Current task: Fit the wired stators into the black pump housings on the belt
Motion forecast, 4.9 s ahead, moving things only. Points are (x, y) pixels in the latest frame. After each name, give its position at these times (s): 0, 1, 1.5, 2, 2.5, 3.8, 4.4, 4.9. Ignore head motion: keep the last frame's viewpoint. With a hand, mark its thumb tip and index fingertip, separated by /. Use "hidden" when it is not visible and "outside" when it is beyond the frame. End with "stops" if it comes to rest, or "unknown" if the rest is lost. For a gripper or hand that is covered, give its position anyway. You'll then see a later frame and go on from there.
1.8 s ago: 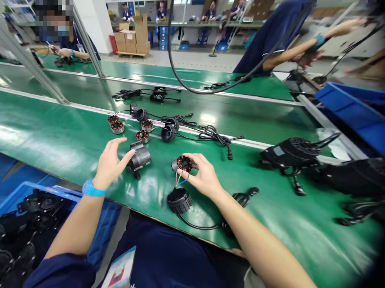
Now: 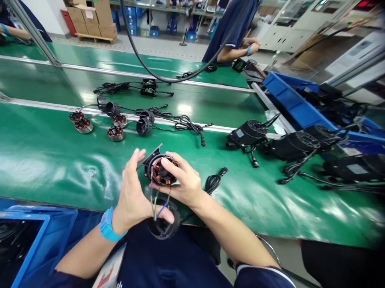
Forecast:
black pump housing: (154, 166) (139, 161) (150, 176) (158, 185) (155, 188) (162, 189) (158, 185) (186, 181)
copper stator with black cap and cable: (164, 170) (141, 162) (156, 177) (161, 182) (162, 175) (161, 186) (157, 184) (197, 180)
left hand: (171, 213)/(137, 150) (156, 167)/(135, 159) (161, 181)/(152, 181) (162, 196)/(156, 191) (144, 197)/(149, 187) (158, 201)/(166, 174) (157, 197)/(147, 176) (180, 187)/(174, 163)
right hand: (153, 184)/(156, 161) (160, 260)/(139, 237) (178, 187)/(210, 149) (165, 175)/(162, 142) (157, 191)/(156, 158) (153, 199)/(154, 156) (186, 169)/(183, 149) (236, 180)/(228, 176)

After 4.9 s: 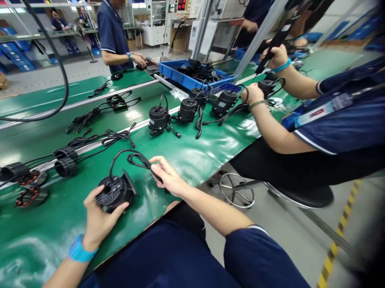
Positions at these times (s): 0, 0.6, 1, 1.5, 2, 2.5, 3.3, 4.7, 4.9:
black pump housing: (119, 194) (224, 135) (219, 125) (226, 125) (218, 127) stops
copper stator with black cap and cable: (112, 193) (222, 131) (218, 120) (227, 119) (221, 118) stops
copper stator with black cap and cable: (31, 197) (31, 197) (31, 197) (31, 197) (31, 197) (32, 201) (60, 234) (62, 237) (64, 236)
left hand: (125, 201)/(102, 186) (229, 140)/(222, 121) (223, 132)/(220, 111) (229, 136)/(227, 110) (153, 195)/(150, 182) (44, 200)/(42, 195) outside outside outside
right hand: (152, 166)/(152, 165) (239, 138)/(239, 135) (234, 133)/(239, 126) (247, 134)/(252, 128) (165, 167)/(162, 163) (91, 167)/(90, 166) (96, 210)/(95, 211) (78, 226)/(72, 224) (80, 232)/(75, 231)

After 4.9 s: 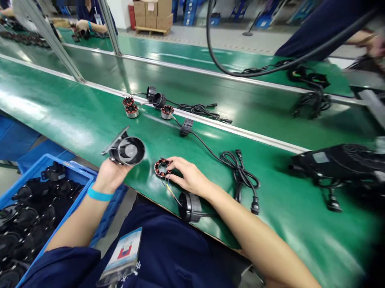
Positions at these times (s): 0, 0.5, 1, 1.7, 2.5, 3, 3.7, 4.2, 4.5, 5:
black pump housing: (126, 150) (181, 160) (187, 166) (199, 177) (188, 161) (183, 146) (180, 167) (188, 172) (191, 174) (193, 174)
copper stator with black cap and cable: (162, 168) (207, 166) (216, 177) (201, 178) (190, 162) (179, 149) (188, 168) (194, 172) (196, 171) (201, 162)
left hand: (121, 147)/(125, 142) (182, 161)/(186, 155) unknown
right hand: (170, 176)/(167, 172) (209, 182)/(215, 176) (195, 188)/(215, 156) (187, 191)/(196, 161) (213, 189)/(233, 157) (212, 220)/(194, 171) (210, 195)/(242, 160) (210, 165)/(232, 135) (204, 170)/(205, 137) (201, 171)/(202, 146)

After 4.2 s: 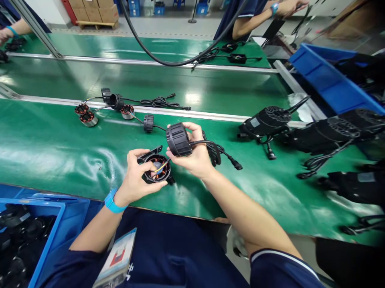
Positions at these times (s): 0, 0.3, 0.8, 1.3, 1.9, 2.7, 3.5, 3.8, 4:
black pump housing: (156, 168) (158, 170) (159, 169) (162, 166) (159, 167) (163, 170) (160, 165) (166, 170) (223, 167)
copper stator with black cap and cable: (158, 167) (159, 166) (163, 156) (165, 155) (161, 159) (160, 169) (161, 165) (168, 169) (220, 162)
left hand: (161, 179)/(153, 176) (156, 176)/(157, 176) (150, 175)/(152, 170) (160, 178)/(156, 168) (150, 179)/(150, 166) (168, 180)/(165, 158) (161, 176)/(152, 154) (169, 177)/(161, 152) (228, 183)/(226, 146)
right hand: (166, 158)/(179, 124) (165, 163)/(157, 132) (166, 164)/(160, 140) (166, 166)/(163, 142) (166, 179)/(155, 143) (162, 186)/(162, 149) (216, 131)/(201, 138) (225, 149)/(213, 144) (277, 181)/(265, 166)

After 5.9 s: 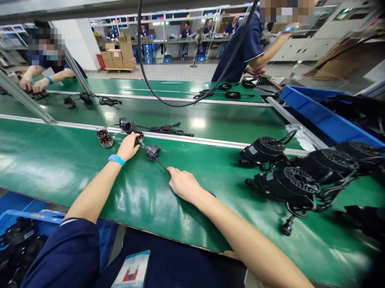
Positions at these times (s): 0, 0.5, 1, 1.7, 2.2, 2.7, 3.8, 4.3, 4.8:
black pump housing: hidden hidden hidden hidden hidden (82, 182) (169, 184) (175, 190) (173, 173)
copper stator with black cap and cable: (138, 138) (155, 178) (152, 180) (152, 176) (158, 176) (168, 172) (192, 186) (186, 191) (183, 177)
left hand: (138, 144)/(140, 136) (158, 186)/(158, 183) (157, 185)/(161, 187) unknown
right hand: (174, 178)/(169, 171) (223, 195)/(219, 192) (165, 189)/(174, 197) (159, 182)/(158, 166) (156, 186)/(150, 171) (164, 185)/(164, 162) (177, 204)/(186, 170) (171, 206)/(169, 176) (172, 189)/(174, 167)

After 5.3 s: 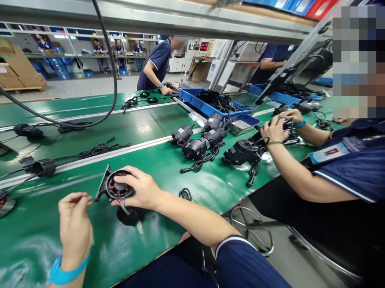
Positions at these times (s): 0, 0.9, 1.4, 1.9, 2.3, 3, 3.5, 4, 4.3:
black pump housing: (115, 185) (75, 196) (93, 205) (107, 212) (109, 208) (110, 211) (107, 214) (117, 212) (117, 206)
copper stator with black cap and cable: (120, 184) (77, 194) (91, 203) (104, 211) (108, 206) (111, 196) (105, 209) (111, 214) (112, 205)
left hand: (86, 196)/(80, 195) (87, 203)/(68, 213) unknown
right hand: (112, 207)/(114, 180) outside unknown

